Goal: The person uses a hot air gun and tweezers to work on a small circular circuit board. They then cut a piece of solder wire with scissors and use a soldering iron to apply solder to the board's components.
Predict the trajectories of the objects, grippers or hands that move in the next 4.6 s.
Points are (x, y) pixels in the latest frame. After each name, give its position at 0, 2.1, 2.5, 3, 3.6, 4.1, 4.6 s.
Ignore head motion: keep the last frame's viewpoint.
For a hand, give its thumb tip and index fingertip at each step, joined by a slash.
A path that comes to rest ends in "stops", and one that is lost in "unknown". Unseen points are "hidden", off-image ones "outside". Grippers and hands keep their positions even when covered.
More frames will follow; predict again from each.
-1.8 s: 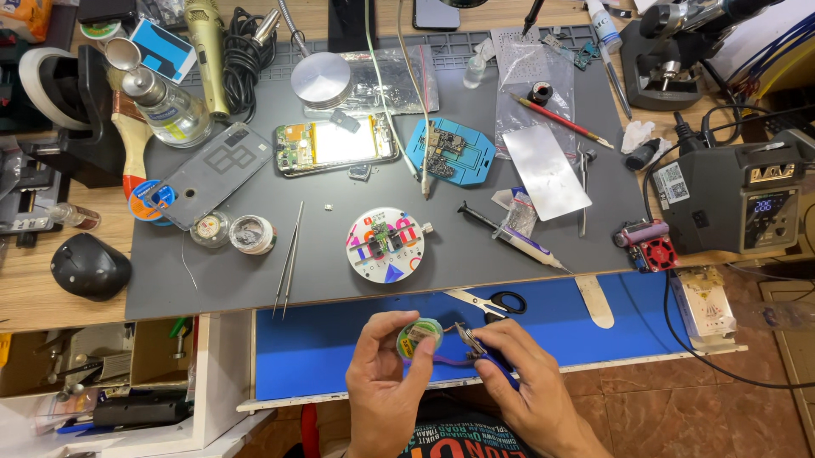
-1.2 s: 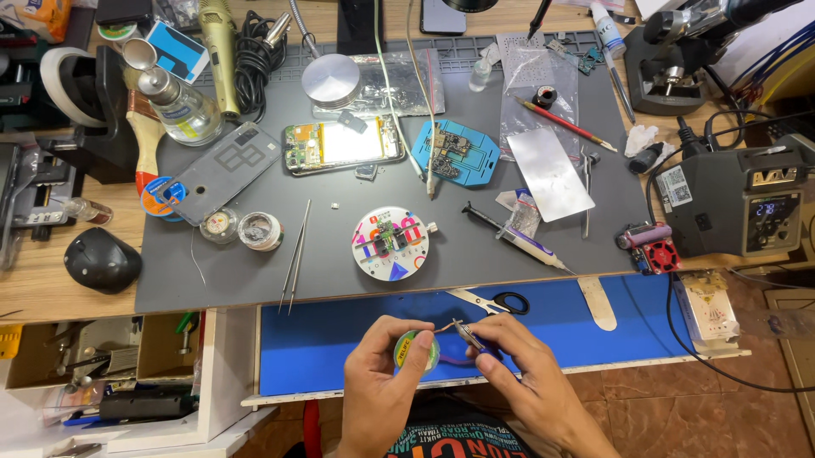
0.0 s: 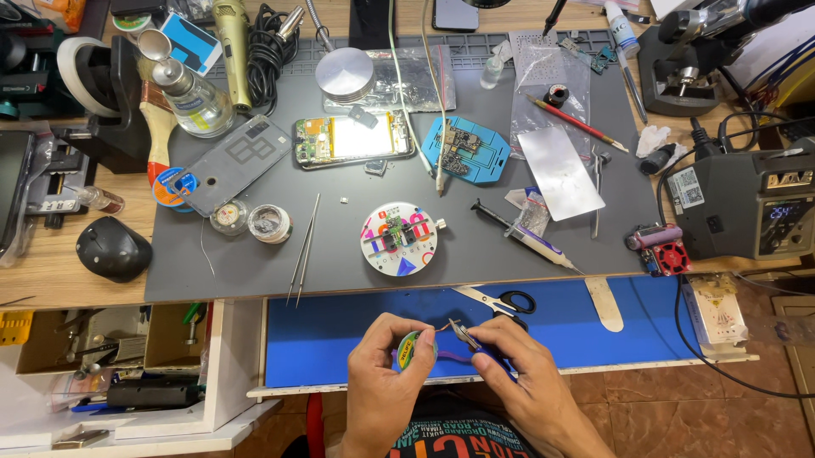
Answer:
small green solder wick spool: (413, 350) (351, 257) (389, 281) (385, 263) stops
blue-handled flush cutters: (481, 347) (488, 325) (488, 325) (488, 325) hidden hidden hidden
green and black soldering iron: hidden hidden (505, 273) (465, 272) (456, 270) (451, 271) (449, 269)
left hand: (430, 333)/(432, 338) (338, 271)/(344, 250) (397, 302)/(378, 284) (388, 283)/(376, 268) (393, 280)/(381, 262) stops
right hand: (476, 355)/(462, 339) (733, 307)/(733, 297) (484, 270)/(487, 253) (443, 265)/(440, 247) (434, 268)/(429, 252) (430, 271)/(424, 252) (428, 271)/(418, 252)

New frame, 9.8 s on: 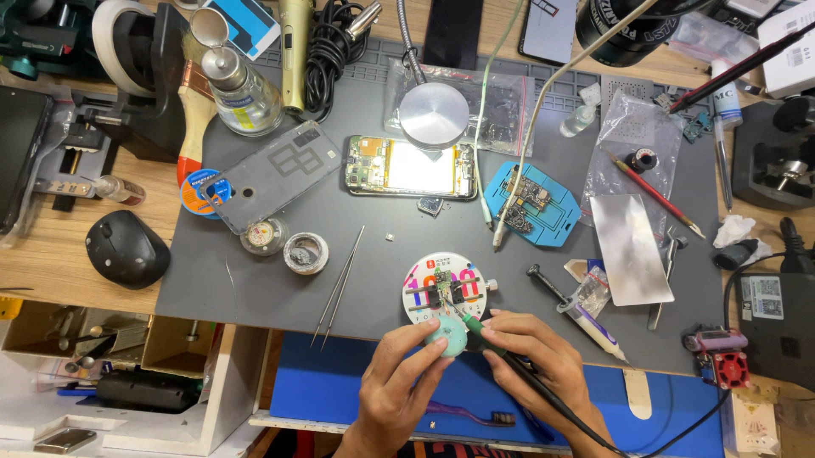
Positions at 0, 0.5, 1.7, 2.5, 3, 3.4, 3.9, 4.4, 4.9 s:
green and black soldering iron: (516, 363) (516, 363) (532, 361) (523, 363) (519, 360) (519, 361) (519, 360) (533, 361) (527, 361)

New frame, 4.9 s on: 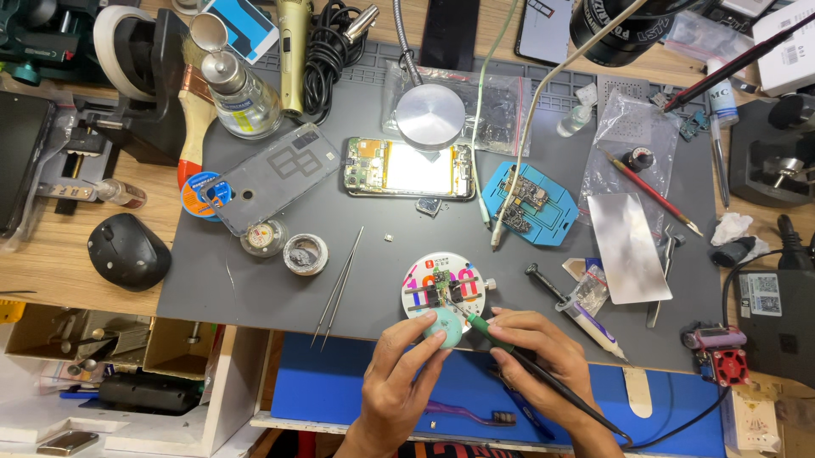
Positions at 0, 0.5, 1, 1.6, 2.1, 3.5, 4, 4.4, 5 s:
small green solder wick spool: (442, 327) (441, 327) (442, 326) (443, 328) (388, 315) (415, 306) (414, 303) (420, 297) (418, 303)
left hand: (445, 350)/(441, 335) (444, 350)/(440, 335) (442, 350)/(437, 334) (444, 352)/(438, 336) (373, 330)/(369, 317) (415, 311)/(412, 288) (414, 302)/(417, 278) (420, 300)/(417, 282) (421, 306)/(415, 288)
right hand: (496, 351)/(492, 332) (492, 351)/(487, 332) (490, 350)/(486, 330) (492, 350)/(487, 330) (513, 345)/(510, 325) (502, 351)/(498, 333) (499, 346)/(495, 328) (501, 344)/(497, 328) (492, 343)/(488, 327)

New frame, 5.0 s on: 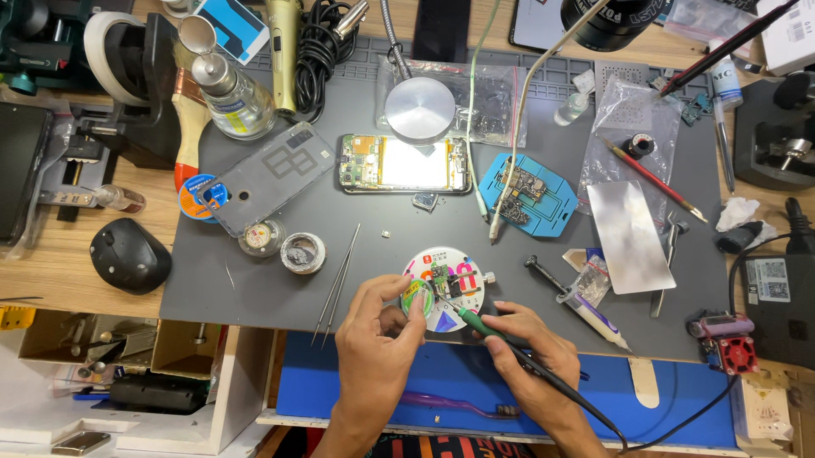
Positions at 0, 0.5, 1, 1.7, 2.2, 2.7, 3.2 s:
left hand: (419, 302)/(412, 284) (426, 316)/(419, 275) (420, 323)/(415, 278) (419, 324)/(415, 278) (405, 317)/(394, 272) (422, 323)/(413, 278) (425, 323)/(414, 280)
right hand: (492, 337)/(488, 321) (494, 333)/(489, 319) (498, 326)/(492, 319) (497, 327)/(492, 319) (513, 330)/(510, 318) (493, 338)/(497, 322) (489, 336)/(492, 323)

